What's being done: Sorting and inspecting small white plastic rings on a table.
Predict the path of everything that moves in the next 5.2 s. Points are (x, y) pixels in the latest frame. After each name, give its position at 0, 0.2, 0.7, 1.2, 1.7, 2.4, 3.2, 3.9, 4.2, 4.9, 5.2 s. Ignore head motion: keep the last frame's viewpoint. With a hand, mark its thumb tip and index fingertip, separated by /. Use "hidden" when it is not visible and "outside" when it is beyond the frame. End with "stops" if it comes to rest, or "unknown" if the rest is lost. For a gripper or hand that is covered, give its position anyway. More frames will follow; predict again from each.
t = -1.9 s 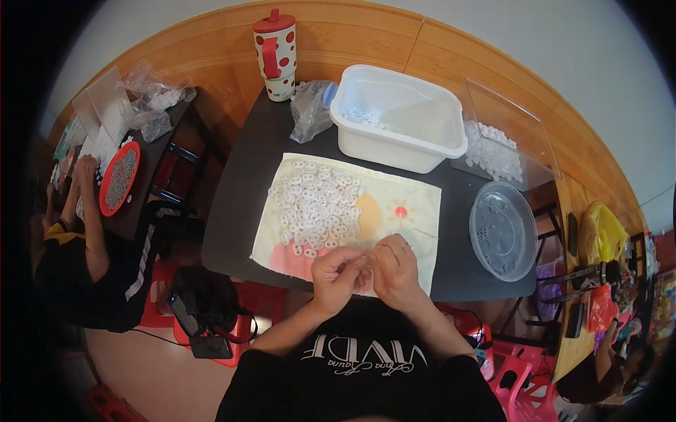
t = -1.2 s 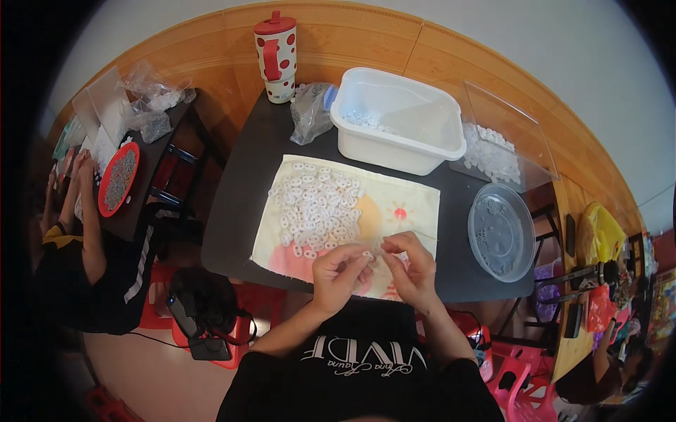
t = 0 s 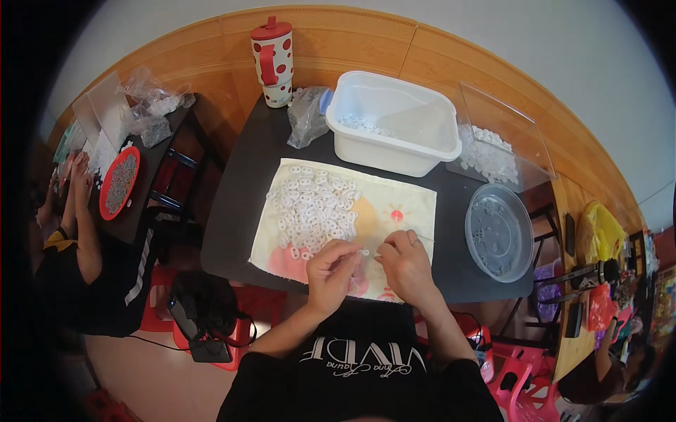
white oval plastic ring piece: (364, 252) (367, 256) (374, 251) (372, 254) (371, 260) hidden hidden (372, 257) (371, 261) (372, 271) (372, 270)
left hand: (357, 258)/(361, 247) (359, 262)/(363, 248) (367, 268)/(369, 247) (367, 269)/(369, 249) (365, 269)/(369, 253) (357, 268)/(364, 256) (358, 276)/(363, 268) (361, 270)/(369, 249) (368, 268)/(374, 249) (367, 278)/(372, 261) (365, 275)/(369, 264)
right hand: (383, 257)/(383, 250) (388, 252)/(386, 246) (382, 253)/(376, 244) (380, 255)/(375, 247) (378, 264)/(373, 254) (377, 266)/(371, 260) (377, 280)/(370, 272) (378, 260)/(376, 255) (379, 264)/(376, 258) (382, 267)/(377, 264) (384, 265)/(378, 265)

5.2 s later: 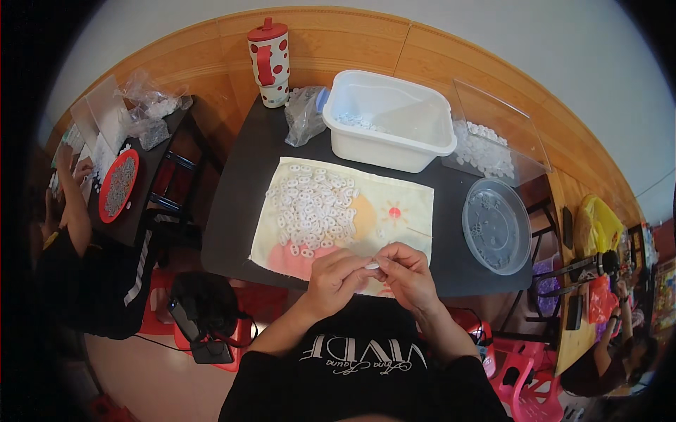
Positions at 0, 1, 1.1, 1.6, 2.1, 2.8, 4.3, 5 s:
white oval plastic ring piece: (372, 265) (371, 259) (372, 259) (369, 258) (355, 260) (364, 259) (387, 261) hidden
left hand: (365, 270)/(368, 259) (366, 267)/(371, 258) (365, 266)/(371, 261) (364, 266)/(371, 250) (357, 265)/(355, 258) (359, 262)/(364, 253) (382, 267)/(388, 256) (369, 265)/(375, 262)
right hand: (383, 259)/(377, 260) (378, 263)/(379, 257) (378, 263)/(380, 256) (375, 263)/(373, 253) (374, 267)/(375, 261) (370, 269)/(367, 255) (396, 257)/(393, 261) (382, 269)/(382, 266)

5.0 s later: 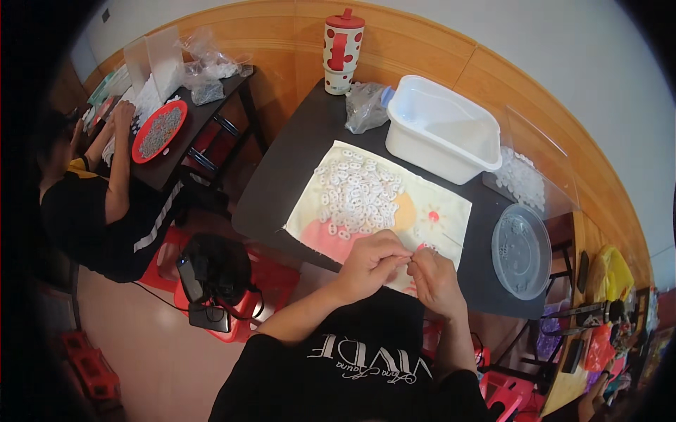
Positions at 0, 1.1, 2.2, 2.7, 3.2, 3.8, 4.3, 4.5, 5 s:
small metal insert: hidden hidden (423, 245) (423, 243) (443, 242) (427, 243) stops
left hand: (402, 258)/(408, 256) (401, 241)/(408, 236) (400, 232)/(406, 225) (411, 244)/(417, 240) (409, 250)/(418, 236) (404, 241)/(415, 239) (405, 248)/(416, 241) (407, 249)/(417, 241) (408, 250)/(415, 235)
right hand: (412, 266)/(413, 263) (417, 254)/(420, 246) (430, 245)/(424, 250) (426, 246)/(423, 247) (448, 246)/(445, 242) (432, 250)/(432, 243) (430, 249)/(432, 241) (429, 249)/(431, 241) (425, 252)/(428, 241)

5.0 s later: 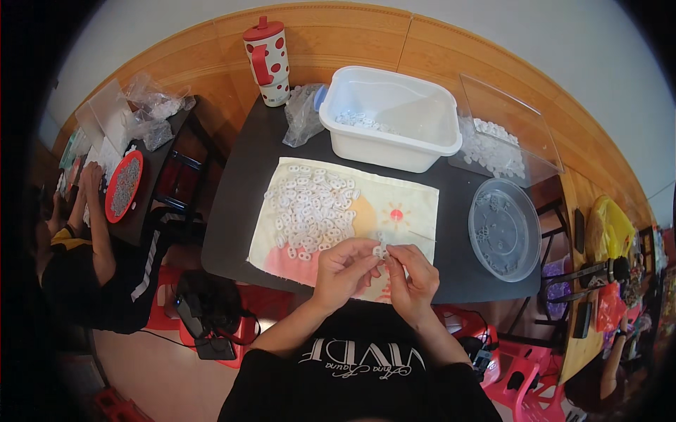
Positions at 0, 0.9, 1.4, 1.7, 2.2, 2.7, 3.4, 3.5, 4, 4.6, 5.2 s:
white oval plastic ring piece: (379, 251) (384, 255) (383, 257) (382, 260) (383, 262) (380, 264) (372, 273) (371, 273) (368, 275) stops
left hand: (373, 258)/(378, 240) (376, 263)/(382, 244) (379, 267)/(387, 249) (380, 267)/(386, 254) (378, 270)/(383, 259) (378, 272)/(383, 262) (365, 279)/(375, 253) (366, 280)/(376, 252) (364, 281)/(377, 261) (364, 280)/(376, 261) (364, 285)/(369, 272)
right hand: (390, 258)/(391, 248) (389, 265)/(390, 255) (391, 262)/(392, 257) (391, 264)/(391, 258) (391, 265)/(396, 267) (390, 268)/(394, 266) (381, 277)/(378, 264) (381, 277)/(378, 267) (384, 282)/(376, 277) (383, 283)/(376, 276) (383, 289)/(373, 281)

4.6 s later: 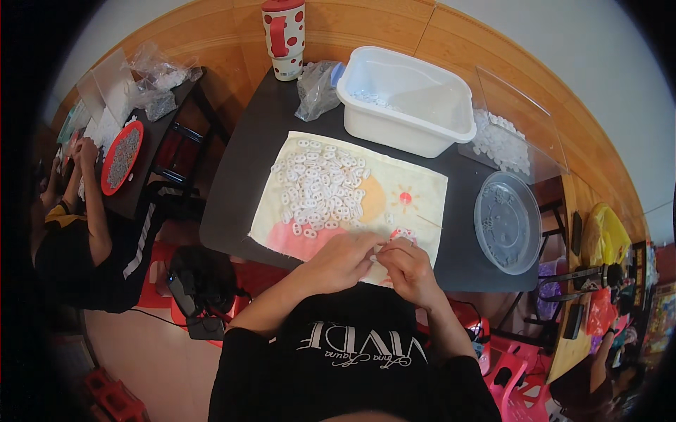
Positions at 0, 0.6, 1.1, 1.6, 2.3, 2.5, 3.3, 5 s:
white oval plastic ring piece: (373, 257) (373, 260) hidden hidden (381, 257) (382, 258) (403, 238) (403, 238)
left hand: (369, 262)/(382, 243) (368, 267)/(375, 254) (362, 271)/(366, 266) (369, 270)/(375, 255) (376, 260)/(383, 247) (379, 263)/(385, 246) (378, 269)/(383, 243) (372, 234)/(379, 229)
right hand: (388, 266)/(381, 258) (387, 272)/(379, 263) (386, 280)/(378, 270) (387, 270)/(383, 264) (387, 261)/(387, 256) (389, 261)/(387, 256) (433, 239)/(434, 231) (388, 241)/(388, 234)

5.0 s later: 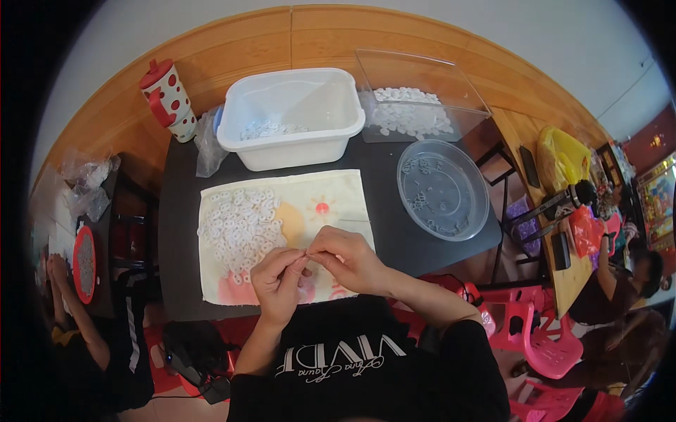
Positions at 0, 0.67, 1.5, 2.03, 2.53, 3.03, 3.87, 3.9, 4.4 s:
white oval plastic ring piece: (335, 250) (335, 250) (316, 263) (316, 263) (317, 263) (302, 241) (280, 208) stops
left hand: (300, 260)/(303, 253) (307, 261)/(309, 255) (309, 269)/(315, 251) (311, 271)/(316, 255) (314, 268)/(315, 252) (305, 269)/(306, 255) (293, 271)/(293, 264) (293, 270)/(293, 264) (293, 265)/(294, 259)
right hand: (315, 261)/(312, 255) (413, 182)/(407, 177) (325, 258)/(324, 257) (322, 259)/(323, 258) (325, 260)/(323, 259) (316, 257)/(314, 256) (292, 206)/(285, 199) (294, 206)/(288, 199) (319, 228)/(314, 224)

